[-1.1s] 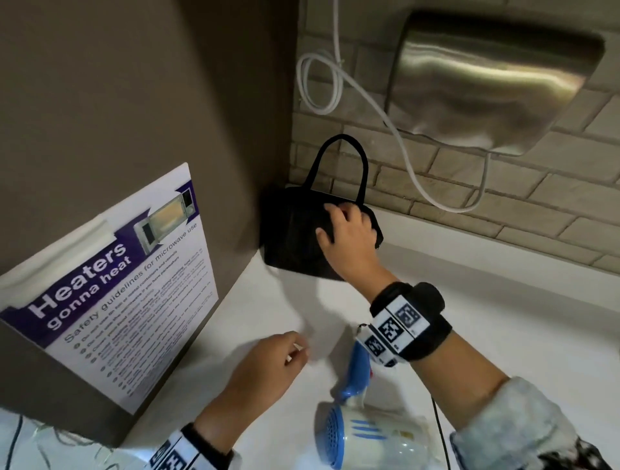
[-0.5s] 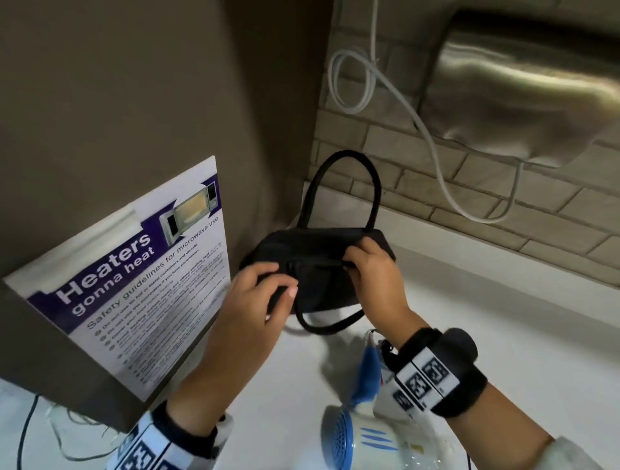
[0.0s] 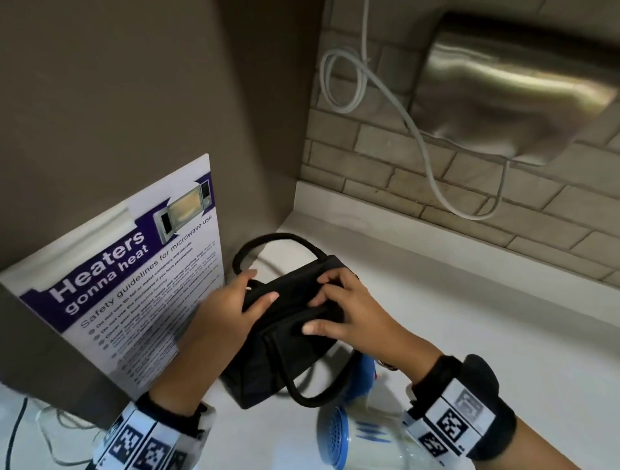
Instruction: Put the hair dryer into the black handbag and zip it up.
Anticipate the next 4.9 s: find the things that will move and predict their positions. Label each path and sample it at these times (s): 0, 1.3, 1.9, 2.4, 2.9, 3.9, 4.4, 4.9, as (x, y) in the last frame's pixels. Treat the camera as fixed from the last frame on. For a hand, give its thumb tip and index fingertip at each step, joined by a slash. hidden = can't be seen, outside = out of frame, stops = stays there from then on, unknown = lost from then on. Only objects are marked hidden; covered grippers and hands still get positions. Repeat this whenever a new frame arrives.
black handbag: (286, 328) (290, 316) (305, 320) (293, 330) (304, 308) (295, 317) stops
white and blue hair dryer: (373, 436) (373, 436) (373, 436) (373, 436) (373, 436) (373, 436) (400, 438) (422, 386)
left hand: (273, 293)/(260, 270) (262, 296)/(263, 287) (277, 311)/(275, 301) (273, 298)/(277, 288) (273, 278)/(277, 268) (367, 360)/(372, 355) (374, 468)/(410, 408) (420, 403)/(425, 323)
right hand: (306, 329)/(310, 315) (358, 256)/(353, 253) (362, 247)/(366, 249) (319, 282)/(324, 287) (255, 366)/(260, 385) (396, 343)/(387, 325) (391, 356)/(390, 343) (401, 338)/(398, 309)

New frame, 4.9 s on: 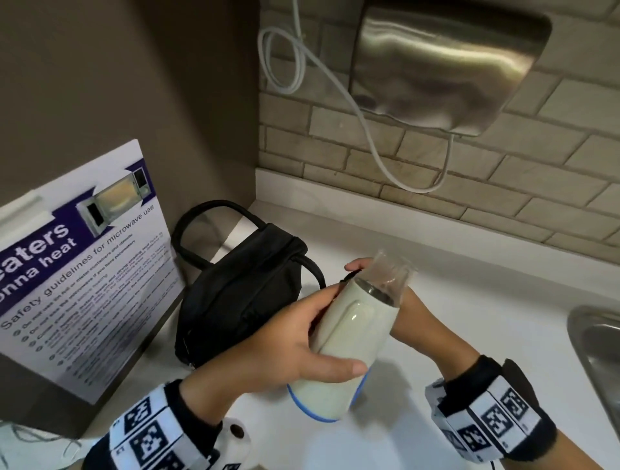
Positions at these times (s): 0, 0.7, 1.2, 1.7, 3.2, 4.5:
black handbag: (239, 293) (239, 293) (241, 317) (252, 311) (240, 315) (250, 302)
white and blue hair dryer: (347, 344) (273, 288) (223, 276) (226, 330) hidden hidden
left hand: (362, 365)/(367, 291) (287, 254)/(293, 234) (221, 265)/(218, 266) (221, 259)/(225, 264) (211, 316)/(177, 344) (191, 331)/(186, 362)
right hand: (350, 309)/(343, 281) (318, 344)/(306, 317) (312, 238)/(295, 235) (278, 309)/(260, 309) (239, 294)/(244, 298) (203, 327)/(201, 331)

